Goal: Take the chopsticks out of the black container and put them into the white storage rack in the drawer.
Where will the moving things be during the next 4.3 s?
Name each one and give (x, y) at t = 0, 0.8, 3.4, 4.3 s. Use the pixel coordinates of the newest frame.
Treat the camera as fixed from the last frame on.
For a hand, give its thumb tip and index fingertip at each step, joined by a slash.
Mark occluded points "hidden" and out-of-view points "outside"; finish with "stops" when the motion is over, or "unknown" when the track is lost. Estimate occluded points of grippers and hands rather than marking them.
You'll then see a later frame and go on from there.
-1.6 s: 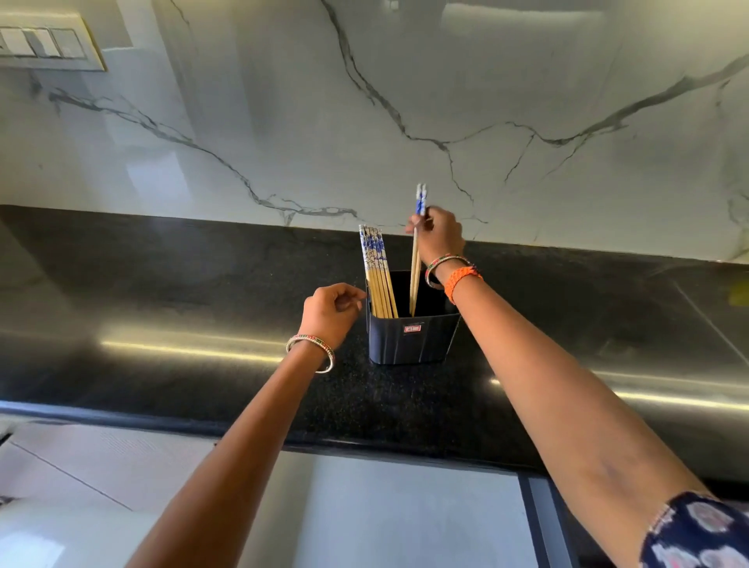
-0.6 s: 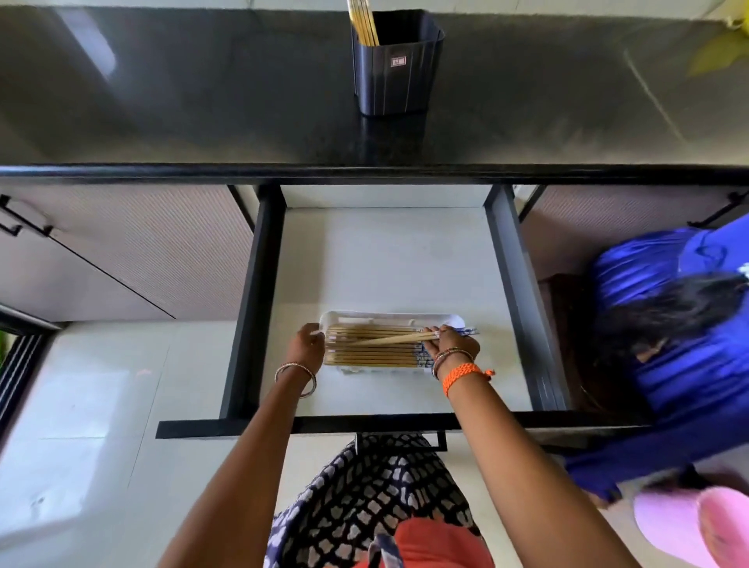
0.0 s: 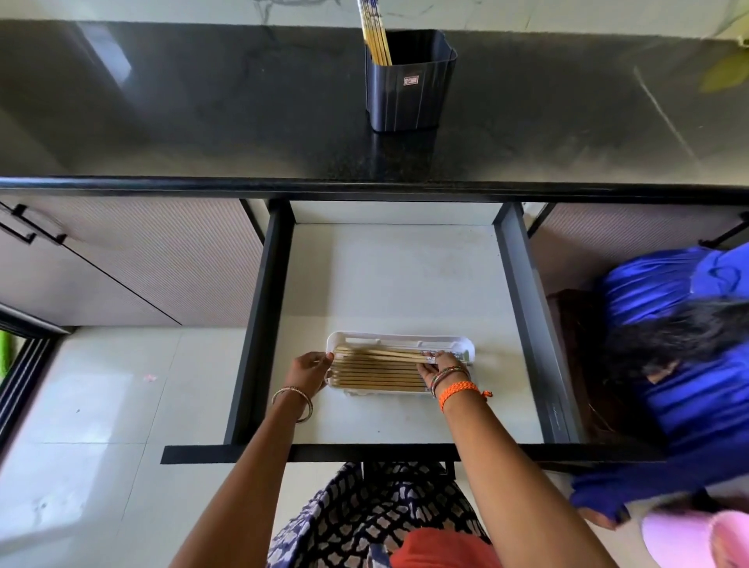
wooden chopsticks with blue-white tops: (380, 33) (380, 33) (389, 360) hidden
left hand: (331, 356)/(333, 362) (347, 107)/(343, 115) (323, 358)/(327, 355) (382, 157)/(353, 127)
right hand: (433, 357)/(431, 355) (433, 41)/(419, 41) (414, 343)/(415, 342) (362, 23)/(366, 12)

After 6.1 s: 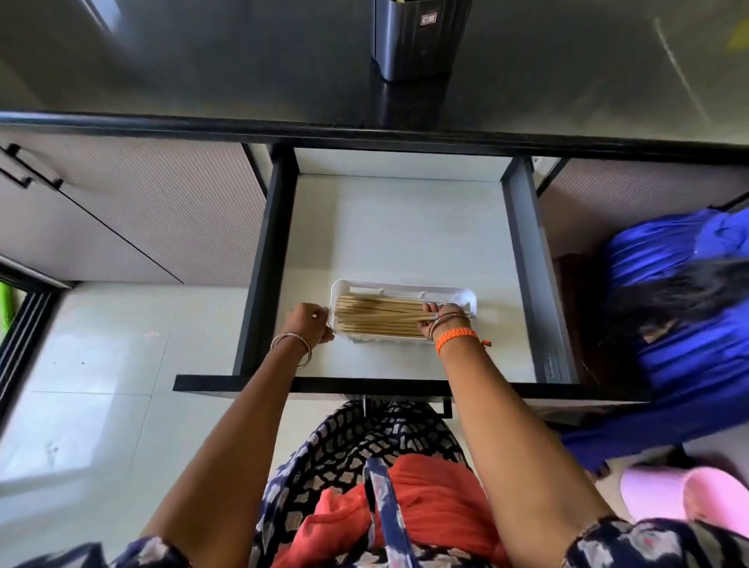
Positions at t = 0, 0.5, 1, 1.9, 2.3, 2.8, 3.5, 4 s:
wooden chopsticks with blue-white tops: hidden hidden hidden outside outside outside (399, 322) (401, 329)
left hand: (322, 315)/(331, 326) (333, 311)/(333, 322) (335, 312)/(336, 321) (346, 85)/(334, 74) (341, 109)/(333, 85) (331, 132)/(346, 121) (333, 307)/(335, 317) (329, 316)/(333, 324)

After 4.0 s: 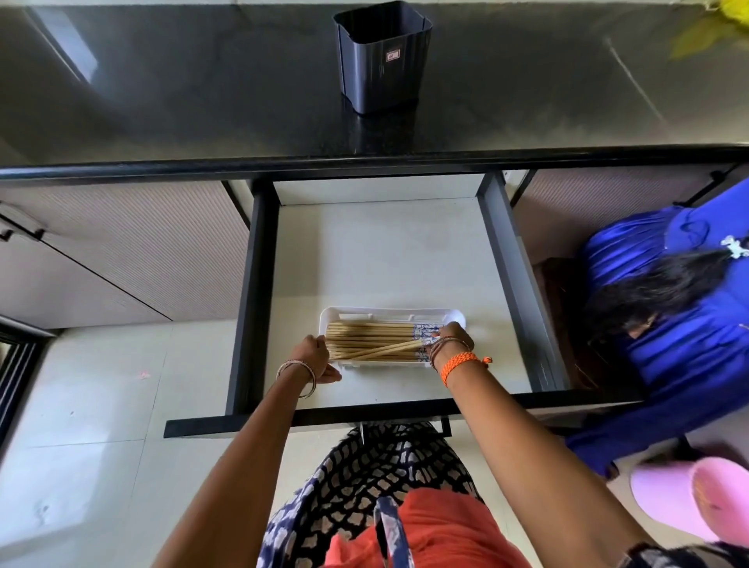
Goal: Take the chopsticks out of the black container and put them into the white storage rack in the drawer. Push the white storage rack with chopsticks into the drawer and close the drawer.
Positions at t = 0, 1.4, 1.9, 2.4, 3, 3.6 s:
white plastic storage rack: (392, 337) (395, 347) (391, 353) (407, 371) (407, 371) hidden
kitchen drawer with dark sides: (386, 305) (386, 305) (386, 305) (387, 290) (381, 243) (387, 224)
left hand: (320, 342)/(325, 349) (326, 359)/(334, 362) (326, 352)/(318, 347) (359, 425)/(381, 401) (357, 282)/(363, 267) (345, 175)/(349, 145)
right hand: (447, 323)/(440, 332) (458, 329)/(457, 339) (452, 342)/(457, 332) (469, 417)/(438, 392) (444, 290)/(430, 270) (431, 180)/(426, 167)

